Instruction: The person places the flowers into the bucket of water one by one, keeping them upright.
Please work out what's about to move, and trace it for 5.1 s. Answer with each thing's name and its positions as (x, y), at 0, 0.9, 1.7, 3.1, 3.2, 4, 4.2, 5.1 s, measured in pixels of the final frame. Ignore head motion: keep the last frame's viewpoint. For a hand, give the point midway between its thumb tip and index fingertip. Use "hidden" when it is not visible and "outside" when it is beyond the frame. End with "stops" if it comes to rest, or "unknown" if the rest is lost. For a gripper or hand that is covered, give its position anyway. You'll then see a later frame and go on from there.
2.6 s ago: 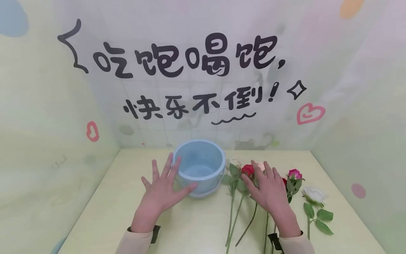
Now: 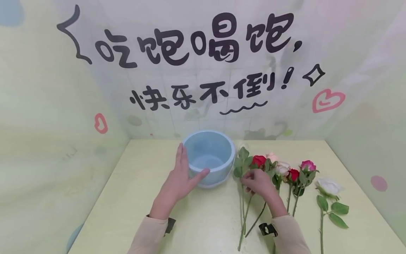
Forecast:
cream rose: (242, 182) (246, 103) (214, 116) (208, 136) stops
right hand: (236, 180) (237, 110) (204, 126) (202, 148) (202, 148) (206, 143) (214, 135) (261, 153)

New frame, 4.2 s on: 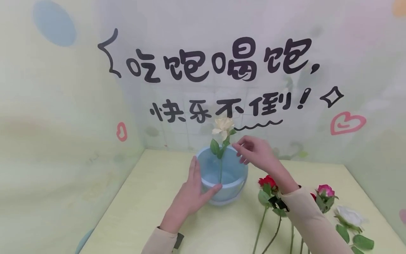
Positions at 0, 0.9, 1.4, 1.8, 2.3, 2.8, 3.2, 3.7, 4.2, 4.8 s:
large red rose: (265, 211) (265, 211) (265, 211) (265, 211) (264, 214) (269, 217) (271, 217) (277, 179) (277, 134) (250, 123)
right hand: (228, 148) (276, 170) (266, 196) (255, 204) (253, 207) (263, 215) (264, 215) (269, 177) (266, 136) (241, 129)

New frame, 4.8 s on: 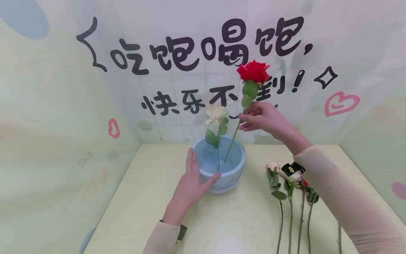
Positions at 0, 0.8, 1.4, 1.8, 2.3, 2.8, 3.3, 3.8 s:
large red rose: (244, 111) (234, 127) (227, 138) stops
right hand: (235, 117) (228, 135) (223, 147) (223, 147) (222, 147) (222, 147) (222, 136) (264, 132)

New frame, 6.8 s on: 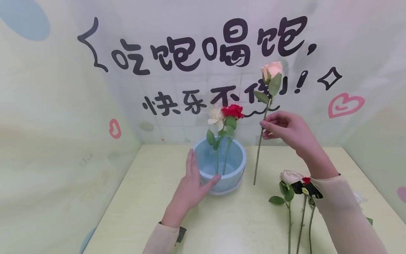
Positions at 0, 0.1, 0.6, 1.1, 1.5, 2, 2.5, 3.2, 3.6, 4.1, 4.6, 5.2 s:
small peach rose: (265, 115) (260, 112) (242, 120) (240, 131) (239, 137) (237, 141) (234, 143) stops
right hand: (256, 125) (251, 121) (232, 128) (233, 140) (231, 146) (228, 151) (226, 152) (228, 152) (230, 148) (248, 146) (272, 166) (282, 194)

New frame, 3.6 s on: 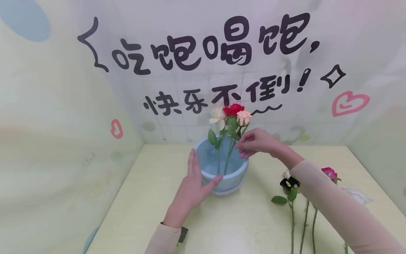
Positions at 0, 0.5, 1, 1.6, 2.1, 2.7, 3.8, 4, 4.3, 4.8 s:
large pale pink rose: (292, 208) (292, 208) (292, 208) (292, 208) (292, 208) (294, 209) (292, 154) (284, 134) (271, 114) (249, 114)
right hand: (231, 148) (249, 145) (274, 166) (285, 195) (288, 209) (286, 218) (282, 163) (273, 144) (260, 125) (241, 123)

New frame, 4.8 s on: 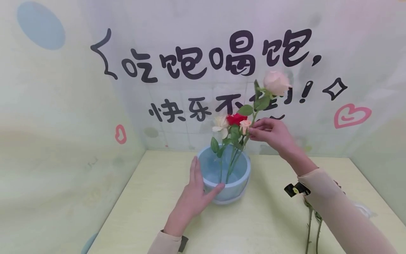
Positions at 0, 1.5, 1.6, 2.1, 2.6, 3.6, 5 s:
large pale pink rose: (252, 122) (241, 145) (241, 145) (241, 145) (241, 145) (248, 150) (248, 148)
right hand: (244, 130) (234, 158) (233, 158) (233, 158) (233, 156) (238, 157) (307, 213)

